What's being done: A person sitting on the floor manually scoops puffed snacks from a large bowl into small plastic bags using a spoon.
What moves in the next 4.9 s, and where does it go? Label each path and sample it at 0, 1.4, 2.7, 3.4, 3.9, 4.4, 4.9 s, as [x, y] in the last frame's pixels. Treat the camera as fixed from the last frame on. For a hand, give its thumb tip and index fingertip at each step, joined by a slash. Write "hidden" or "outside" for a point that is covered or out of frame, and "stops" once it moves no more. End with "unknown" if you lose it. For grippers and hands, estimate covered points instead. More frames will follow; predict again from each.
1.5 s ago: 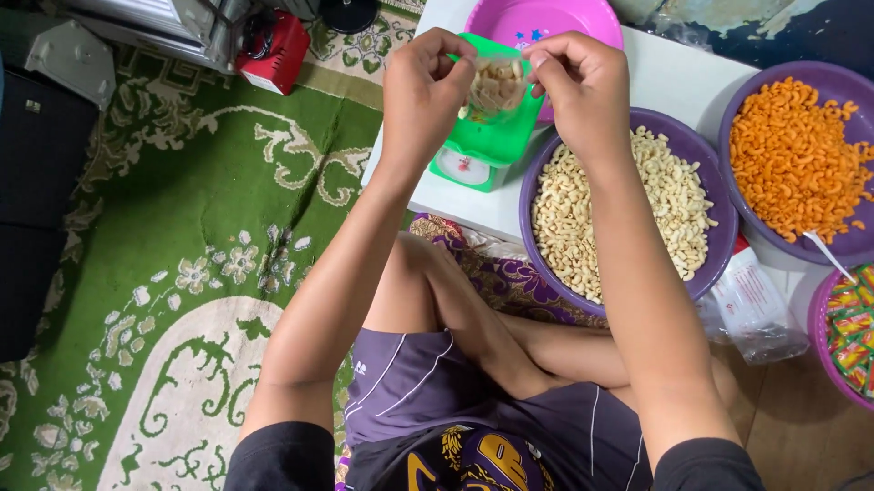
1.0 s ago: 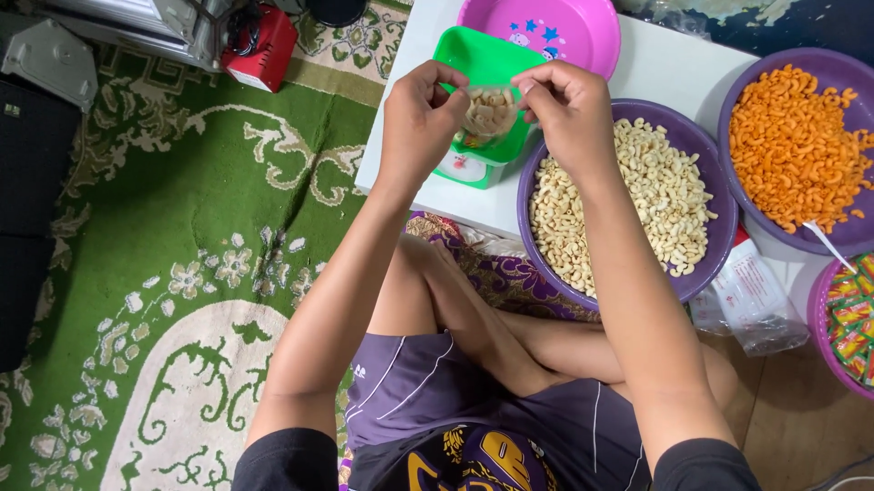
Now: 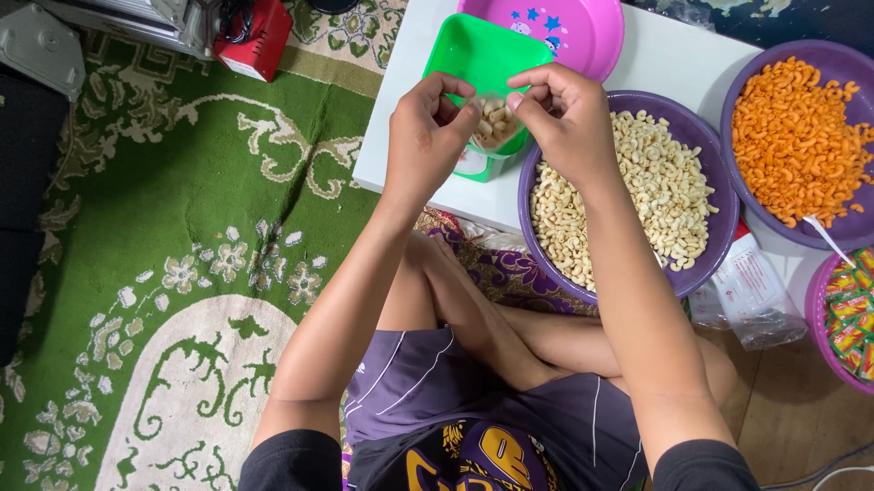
small clear plastic bag of puffed snacks: [494, 123] [481, 128] [578, 54] [563, 92] [565, 96] [573, 94] [589, 77]
left hand: [472, 111]/[472, 101] [456, 133]/[450, 126] [548, 30]/[553, 29] [544, 68]/[546, 59] [545, 62]/[549, 58] [547, 56]/[550, 43] [564, 67]/[569, 52]
right hand: [513, 104]/[506, 86] [503, 128]/[503, 114] [611, 29]/[601, 24] [589, 62]/[584, 61] [594, 76]/[587, 72] [604, 81]/[606, 70] [647, 116]/[644, 109]

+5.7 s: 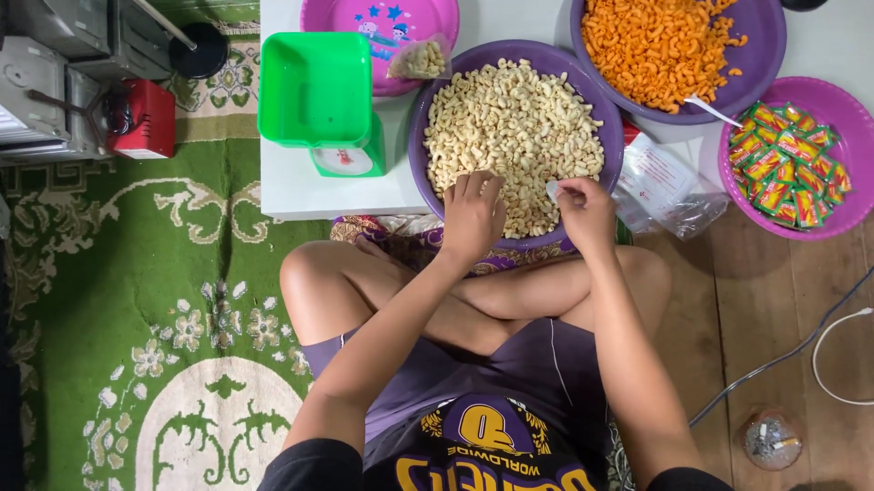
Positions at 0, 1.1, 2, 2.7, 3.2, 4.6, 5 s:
small clear plastic bag: hidden hidden hidden hidden hidden [766, 240] [748, 224]
left hand: [497, 204]/[500, 180] [576, 198]/[585, 177] [554, 197]/[556, 181] [542, 195]/[545, 180] [540, 197]/[543, 181] [508, 212]/[508, 190] [512, 213]/[509, 193]
right hand: [559, 197]/[556, 187] [693, 230]/[688, 213] [684, 214]/[686, 210] [694, 222]/[702, 221] [695, 227]/[709, 225] [809, 251]/[802, 246] [785, 237]/[791, 225]

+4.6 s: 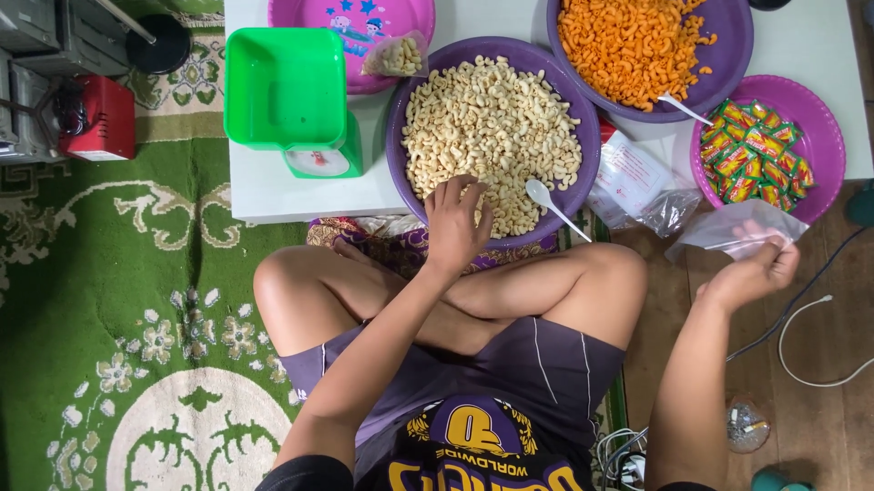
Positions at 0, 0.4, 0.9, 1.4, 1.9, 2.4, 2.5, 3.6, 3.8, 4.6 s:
small clear plastic bag: [735, 229] [717, 214] [685, 211] [666, 230] [668, 231] [684, 225] [688, 226] [537, 256] [516, 262] [502, 285]
left hand: [484, 208]/[483, 185] [487, 209]/[485, 188] [486, 211]/[487, 189] [486, 210]/[486, 190] [485, 208]/[485, 191] [484, 211]/[485, 194] [483, 212]/[484, 194] [504, 254]/[505, 245] [499, 267]/[499, 267] [497, 293]/[495, 284]
right hand: [774, 239]/[768, 235] [752, 226]/[758, 214] [713, 216]/[713, 210] [681, 219]/[676, 208] [698, 235]/[700, 236] [717, 227]/[709, 220] [722, 229]/[720, 226] [638, 272]/[583, 258] [572, 281]/[572, 260] [512, 285]/[521, 252]

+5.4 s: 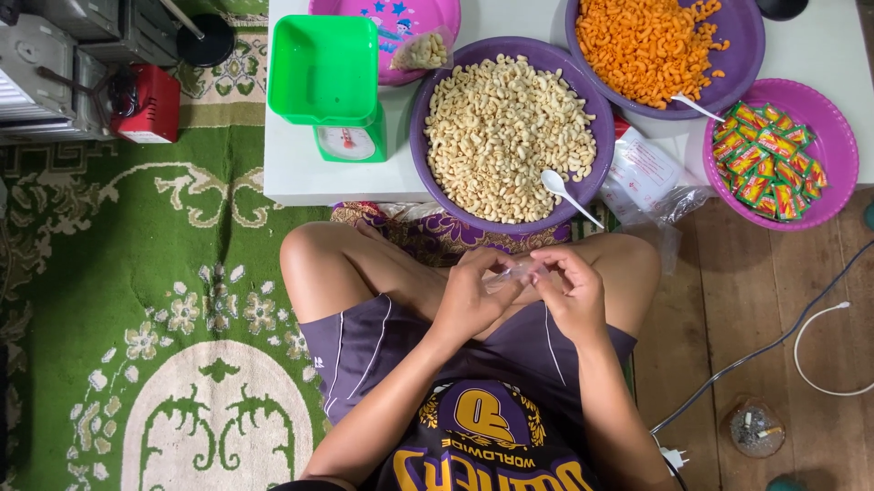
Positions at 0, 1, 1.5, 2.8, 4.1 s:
left hand: [522, 283]/[517, 268] [494, 288]/[510, 274] [508, 274]/[505, 268] [507, 273]/[494, 279] [499, 272]/[499, 272]
right hand: [523, 278]/[525, 256] [515, 275]/[518, 261] [519, 274]/[531, 261] [512, 263]/[536, 247] [543, 269]/[542, 263]

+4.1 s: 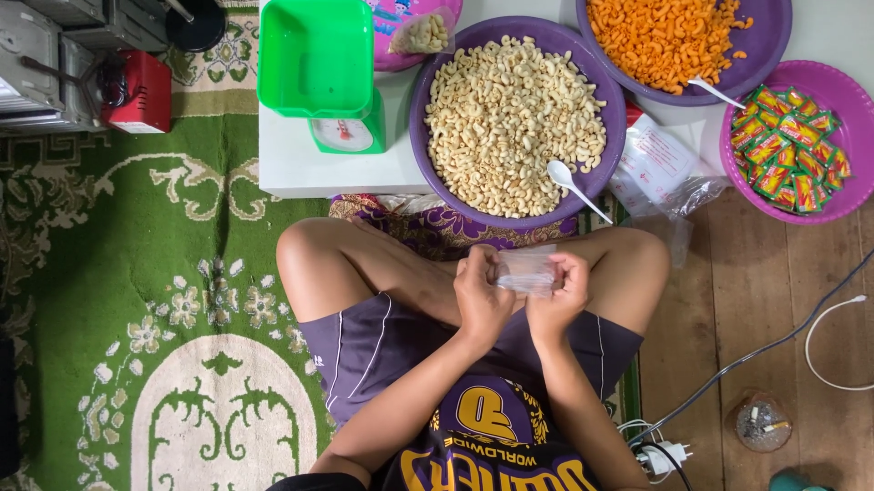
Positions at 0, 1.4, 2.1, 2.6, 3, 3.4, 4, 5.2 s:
small clear plastic bag: [526, 270] [508, 267] [516, 269] [515, 273] [511, 263] [507, 265] [469, 217] [478, 198]
white plastic spoon: [575, 188] [575, 188] [575, 188] [575, 188] [575, 188] [575, 188] [570, 203] [544, 184]
left hand: [500, 266]/[500, 267] [482, 265]/[494, 249] [496, 278]/[499, 256] [499, 279]/[509, 253] [485, 277]/[488, 243] [490, 276]/[487, 245] [446, 215]/[453, 202] [463, 192]/[462, 201]
right hand: [546, 262]/[546, 257] [515, 274]/[524, 246] [521, 273]/[521, 257] [508, 275]/[520, 251] [530, 262]/[527, 250] [523, 265]/[520, 246] [586, 226]/[597, 221] [551, 197]/[542, 188]

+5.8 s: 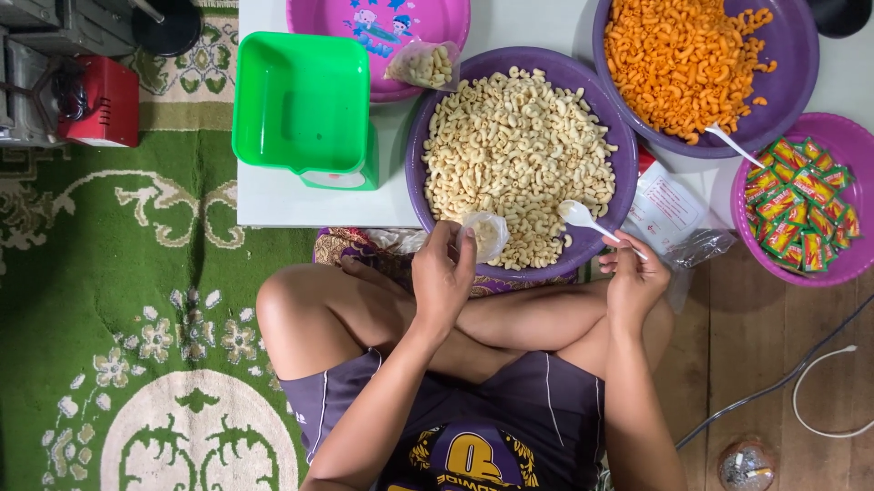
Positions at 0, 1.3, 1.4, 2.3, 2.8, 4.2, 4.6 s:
small clear plastic bag: [483, 236] [500, 246] [500, 246] [507, 242] [515, 244] [509, 247] [506, 248]
white plastic spoon: [599, 228] [593, 238] [590, 237] [615, 233] [578, 244] [529, 247] [520, 254]
left hand: [467, 229]/[465, 239] [483, 243]/[486, 230] [481, 244]/[485, 228] [490, 235]/[494, 229] [500, 233]/[503, 228] [490, 258]/[493, 238] [488, 260]/[490, 234]
right hand: [623, 248]/[618, 230] [612, 251]/[604, 240] [609, 250]/[600, 239] [650, 245]/[638, 233] [614, 249]/[598, 241] [540, 261]/[525, 256] [521, 271]/[506, 266]

